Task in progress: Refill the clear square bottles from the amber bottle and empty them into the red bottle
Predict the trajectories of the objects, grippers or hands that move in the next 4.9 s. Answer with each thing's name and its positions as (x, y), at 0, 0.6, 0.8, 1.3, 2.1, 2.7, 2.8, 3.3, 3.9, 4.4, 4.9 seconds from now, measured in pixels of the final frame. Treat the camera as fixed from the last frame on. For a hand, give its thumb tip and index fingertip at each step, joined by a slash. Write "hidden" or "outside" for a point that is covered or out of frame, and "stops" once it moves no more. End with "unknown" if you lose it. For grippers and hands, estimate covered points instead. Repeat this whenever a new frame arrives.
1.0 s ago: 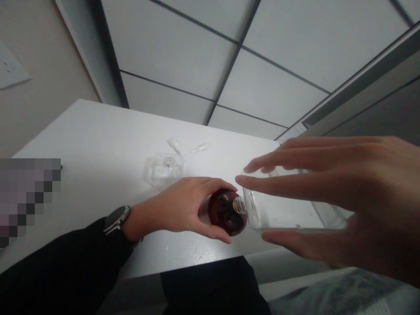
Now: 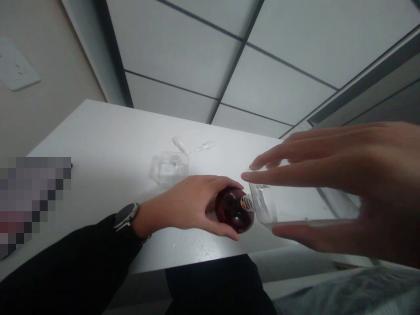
clear square bottle: hidden (297, 195) (247, 176) (221, 167) (218, 169) (213, 167) (212, 167) (210, 168) (207, 167) (204, 165) (199, 150)
clear square bottle: (171, 167) (171, 167) (171, 167) (171, 167) (182, 165) (189, 166) (188, 166) (188, 166) (185, 166) (179, 164) (170, 152)
left hand: (243, 246)/(242, 193) (238, 240)/(241, 167) (187, 129)/(187, 118) (184, 130)/(186, 131) (190, 179)/(198, 140) (196, 181)/(204, 142) (197, 181)/(205, 142) (199, 183)/(205, 144) (195, 180)/(202, 143) (192, 176)/(199, 142) (188, 164)/(190, 128)

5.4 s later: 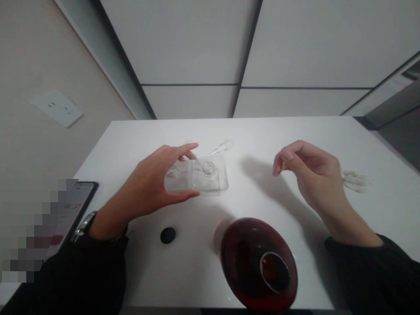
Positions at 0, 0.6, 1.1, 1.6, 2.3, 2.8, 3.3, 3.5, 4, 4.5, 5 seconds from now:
amber-red round bottle: (257, 261) (257, 261) (257, 261) (257, 261) (231, 264) (160, 280) (135, 288) hidden hidden hidden hidden
clear square bottle: (209, 173) (212, 187) stops
crumpled white tissue: (354, 181) (354, 181) (348, 178) (344, 176) (285, 234) (275, 199) (186, 262) (244, 222) (217, 264) (294, 192) (245, 201)
left hand: (197, 189)/(197, 146) (199, 196)/(205, 151) (175, 171)/(165, 115) (237, 299)/(220, 236) (254, 285)/(218, 204) (214, 299)/(144, 183) outside/(118, 184) outside/(82, 191) unknown
right hand: (277, 150)/(277, 164) (279, 152)/(289, 172) (366, 129)/(317, 153) (358, 190)/(342, 171) (308, 272)/(280, 237) (295, 226)/(265, 204) (210, 293)/(182, 274) (272, 250)/(242, 229) (236, 303)/(208, 267) (305, 218)/(284, 197) (260, 229)/(244, 206)

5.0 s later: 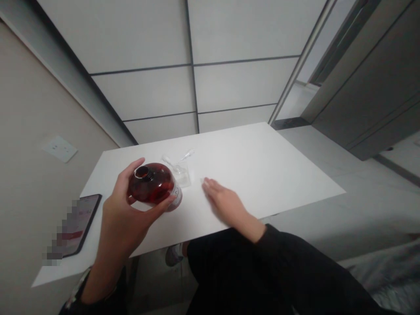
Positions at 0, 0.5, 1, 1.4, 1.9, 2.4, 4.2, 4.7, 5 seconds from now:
amber-red round bottle: (155, 186) (164, 191) (204, 192) (219, 195) (222, 196) (223, 197) (240, 195) (235, 198) (232, 200)
clear square bottle: (159, 180) (159, 180) (159, 180) (159, 180) (158, 182) (151, 191) (188, 208) stops
crumpled white tissue: (203, 182) (262, 162) (279, 159) stops
left hand: (173, 194)/(145, 160) (180, 198)/(154, 166) (216, 205)/(198, 171) (204, 205)/(183, 167) (162, 191)/(150, 164) (161, 202)/(142, 169) (189, 222)/(190, 190) (163, 176)/(151, 189) (156, 173)/(142, 193)
right hand: (214, 196)/(205, 186) (258, 173)/(256, 165) (229, 201)/(232, 167) (205, 213)/(221, 175) (206, 210)/(218, 199) (206, 209)/(217, 192) (218, 208)/(233, 186) unknown

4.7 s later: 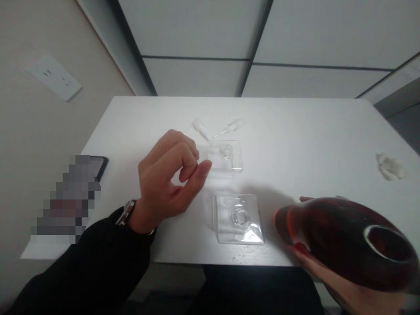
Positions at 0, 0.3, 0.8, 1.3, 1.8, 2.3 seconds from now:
amber-red round bottle: (333, 233) (335, 241) (312, 234) (305, 227) stops
left hand: (215, 164)/(185, 186) (197, 153)/(164, 187) (203, 146)/(166, 181) (204, 150)/(166, 182) stops

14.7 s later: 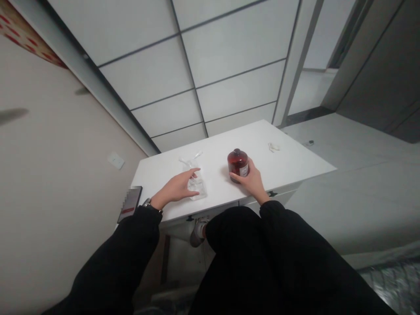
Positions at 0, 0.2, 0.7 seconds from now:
clear square bottle: (196, 186) (187, 183) (171, 175)
left hand: (199, 193)/(200, 170) (189, 190)/(189, 166) (174, 172)/(174, 166)

